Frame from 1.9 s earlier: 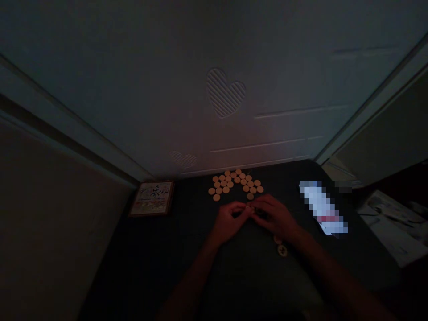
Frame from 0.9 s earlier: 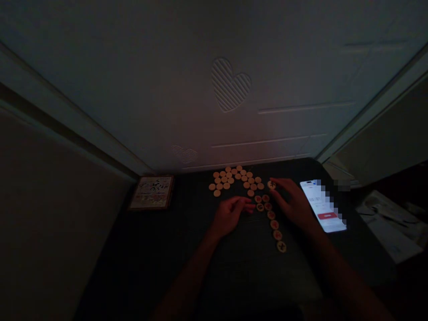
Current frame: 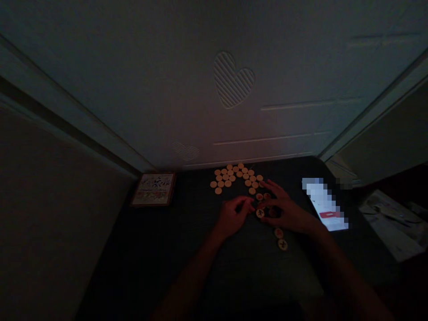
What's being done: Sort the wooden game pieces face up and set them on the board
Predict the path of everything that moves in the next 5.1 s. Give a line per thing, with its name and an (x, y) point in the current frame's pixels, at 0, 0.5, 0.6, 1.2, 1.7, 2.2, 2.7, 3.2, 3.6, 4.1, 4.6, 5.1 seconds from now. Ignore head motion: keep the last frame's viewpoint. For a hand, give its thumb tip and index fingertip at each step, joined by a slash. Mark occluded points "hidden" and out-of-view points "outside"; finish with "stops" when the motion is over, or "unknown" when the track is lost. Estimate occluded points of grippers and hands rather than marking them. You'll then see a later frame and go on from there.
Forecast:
round wooden chess piece with dark character: (213, 185) (213, 185) (213, 185) (213, 185) (213, 185) (213, 185) (213, 185) (214, 184) (211, 185) (221, 187) (251, 200) (252, 203)
left hand: (251, 202)/(254, 202) (262, 219)/(260, 216) (263, 221)/(261, 217) (261, 219)/(263, 217) (261, 219)/(264, 217) (261, 219)/(262, 218) (260, 216)/(259, 215) (215, 185)/(216, 179) (211, 187)/(214, 182) (224, 190)/(224, 184) (252, 207)/(255, 202) (255, 206)/(252, 199)
right hand: (265, 220)/(258, 209) (269, 216)/(263, 206) (272, 210)/(266, 201) (275, 214)/(268, 190) (276, 217)/(268, 190) (280, 224)/(269, 192) (281, 218)/(270, 193) (278, 192)/(271, 184) (278, 189)/(272, 183) (279, 188)/(272, 183) (266, 204)/(258, 199) (261, 207)/(253, 200)

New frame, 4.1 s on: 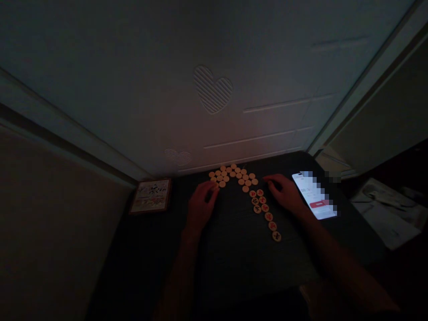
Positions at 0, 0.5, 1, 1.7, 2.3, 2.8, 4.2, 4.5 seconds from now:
round wooden chess piece with dark character: (215, 188) (245, 198) (245, 200) (246, 198) stops
left hand: (218, 191)/(218, 185) (245, 205)/(248, 199) (247, 203)/(245, 197) stops
right hand: (270, 184)/(263, 180) (257, 200)/(250, 196) (253, 203)/(245, 198) (252, 202)/(244, 195) (251, 202)/(246, 196) (252, 203)/(246, 197) (252, 202)/(247, 196) (253, 205)/(247, 197)

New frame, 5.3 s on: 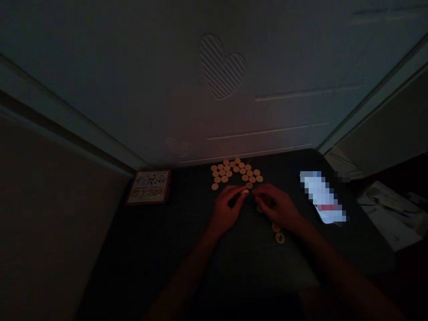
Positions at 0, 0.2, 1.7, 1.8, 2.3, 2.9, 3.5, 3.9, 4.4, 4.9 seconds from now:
round wooden chess piece with dark character: (245, 192) (246, 193) (251, 199) (252, 199) (260, 211) (263, 221) (264, 218) stops
left hand: (246, 196)/(247, 189) (246, 198)/(245, 192) (252, 205)/(251, 196) (253, 205)/(251, 197) (260, 218)/(261, 209) (264, 228)/(266, 220) (262, 225)/(266, 222) (262, 224)/(266, 221) (257, 215)/(260, 213) (257, 215)/(260, 213)
right hand: (259, 201)/(253, 194) (257, 202)/(249, 195) (256, 200)/(252, 197) (256, 200)/(252, 197) (269, 186)/(266, 184) stops

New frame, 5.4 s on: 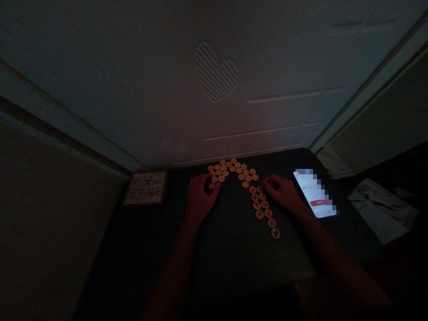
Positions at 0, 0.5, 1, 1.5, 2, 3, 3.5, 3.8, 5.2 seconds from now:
round wooden chess piece with red character: (212, 174) (210, 174) (199, 182) (252, 196) (248, 195) (259, 184) (246, 198) (246, 198) (246, 195)
left hand: (219, 184)/(214, 175) (218, 184)/(214, 174) (202, 182)/(201, 180) (252, 201)/(250, 193) (247, 197)/(243, 196) (223, 192)/(224, 189) (248, 200)/(245, 198) (248, 198)/(245, 196) (246, 198)/(247, 191)
right hand: (264, 184)/(263, 185) (264, 183)/(263, 183) (264, 183)/(263, 184) (257, 193)/(251, 187) (251, 200)/(245, 195) (259, 189)/(255, 184) (249, 203)/(245, 199) (248, 205)/(243, 197) (250, 201)/(246, 194)

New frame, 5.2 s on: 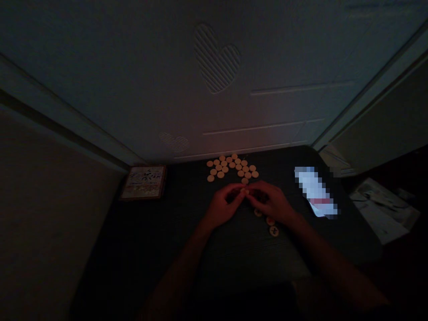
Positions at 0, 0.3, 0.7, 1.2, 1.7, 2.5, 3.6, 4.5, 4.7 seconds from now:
round wooden chess piece with red character: (245, 192) (245, 192) (258, 212) (259, 222) stops
round wooden chess piece with dark character: (252, 168) (252, 168) (252, 168) (252, 168) (252, 168) (252, 168) (266, 173) (243, 192) (243, 194)
left hand: (245, 195)/(246, 188) (246, 195)/(243, 191) (256, 215)/(254, 212) (260, 227)/(261, 225) (259, 229)/(262, 226) (258, 219)/(258, 218) (242, 198)/(241, 199) (242, 199)/(240, 193) (242, 198)/(240, 193)
right hand: (249, 198)/(245, 190) (250, 199)/(243, 192) (264, 181)/(262, 180) (263, 179)/(261, 179) (267, 175)/(265, 173) (266, 175)/(262, 172) (266, 176)/(265, 173) (248, 201)/(240, 191) (248, 202)/(240, 193)

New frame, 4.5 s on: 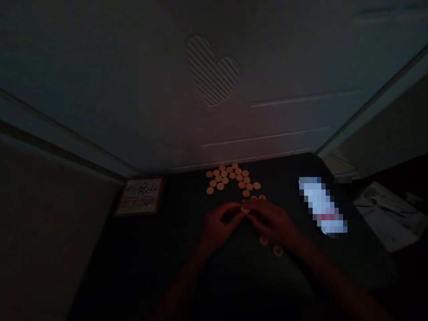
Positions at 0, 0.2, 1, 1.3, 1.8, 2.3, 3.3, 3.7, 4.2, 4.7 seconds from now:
round wooden chess piece with dark character: (245, 210) (245, 212) (251, 201) (250, 204) (247, 202) (245, 197) (258, 262) (260, 258) (268, 256) (268, 254)
left hand: (244, 216)/(242, 208) (244, 215)/(242, 209) (251, 206)/(252, 197) (250, 208)/(249, 204) (248, 206)/(248, 200) (246, 205)/(245, 195) (258, 267)/(262, 264) (261, 265)/(262, 256) (268, 267)/(269, 262) (267, 264)/(270, 259)
right hand: (251, 219)/(242, 209) (250, 220)/(241, 211) (255, 210)/(251, 200) (257, 209)/(250, 205) (273, 190)/(267, 187) (273, 187)/(268, 183) (258, 185)/(256, 181) stops

